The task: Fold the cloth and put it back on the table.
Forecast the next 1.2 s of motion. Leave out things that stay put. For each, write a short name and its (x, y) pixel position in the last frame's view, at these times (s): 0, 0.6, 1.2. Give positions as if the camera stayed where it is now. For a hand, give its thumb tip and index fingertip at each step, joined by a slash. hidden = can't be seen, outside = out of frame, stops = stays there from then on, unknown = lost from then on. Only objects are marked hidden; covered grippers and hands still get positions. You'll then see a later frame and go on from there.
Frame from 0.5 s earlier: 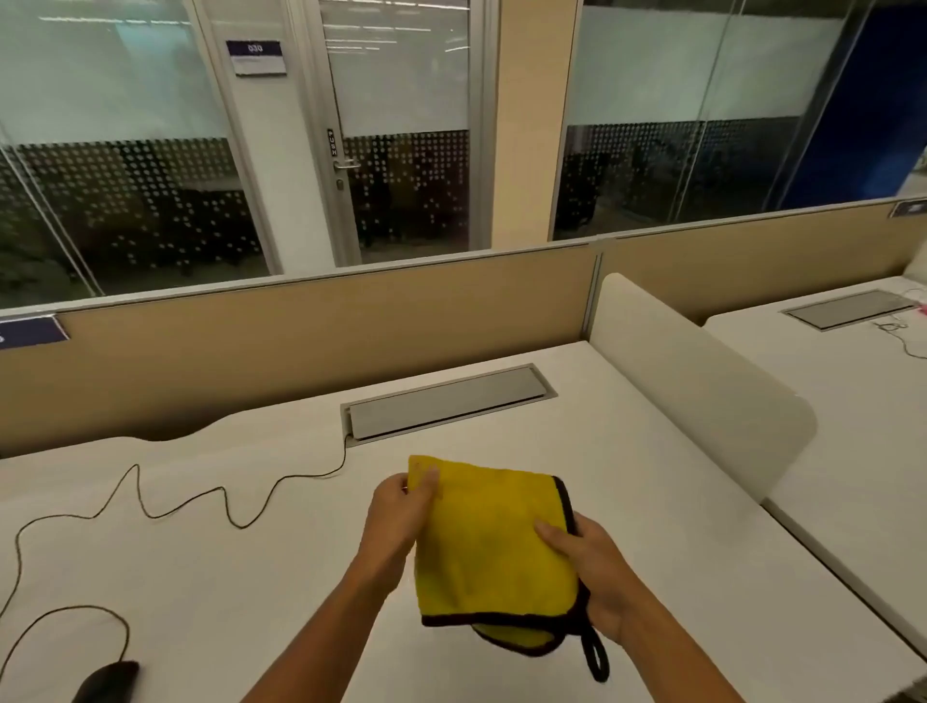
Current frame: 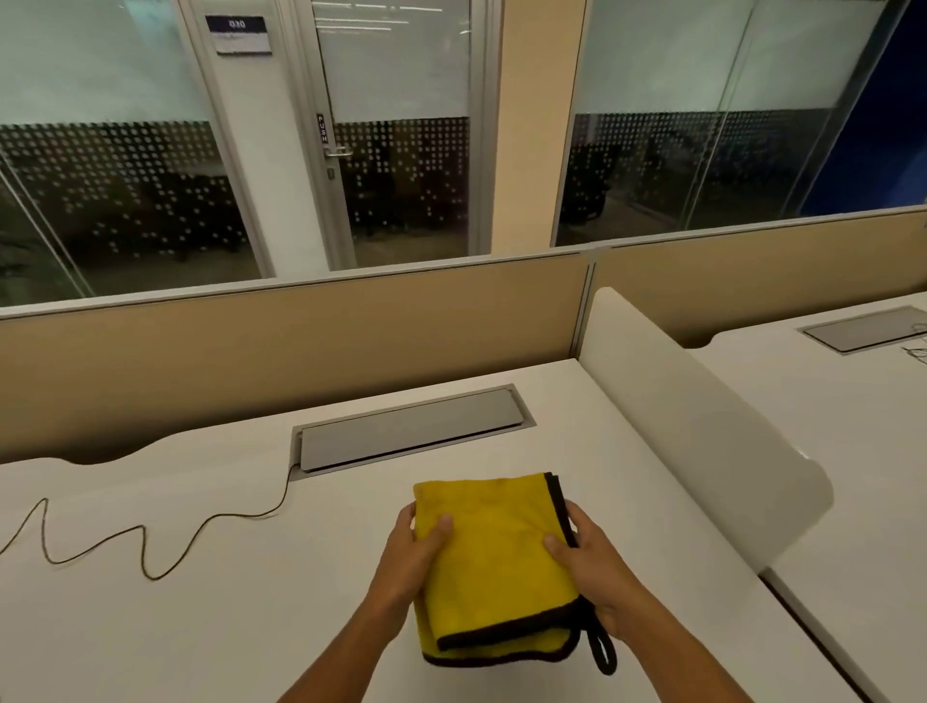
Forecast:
yellow cloth with black trim: (495, 565) (532, 461) (522, 477)
left hand: (451, 518)/(431, 506) (495, 447)/(469, 430) (494, 484)/(474, 496)
right hand: (542, 529)/(544, 499) (567, 431)/(569, 413) (558, 471)/(572, 471)

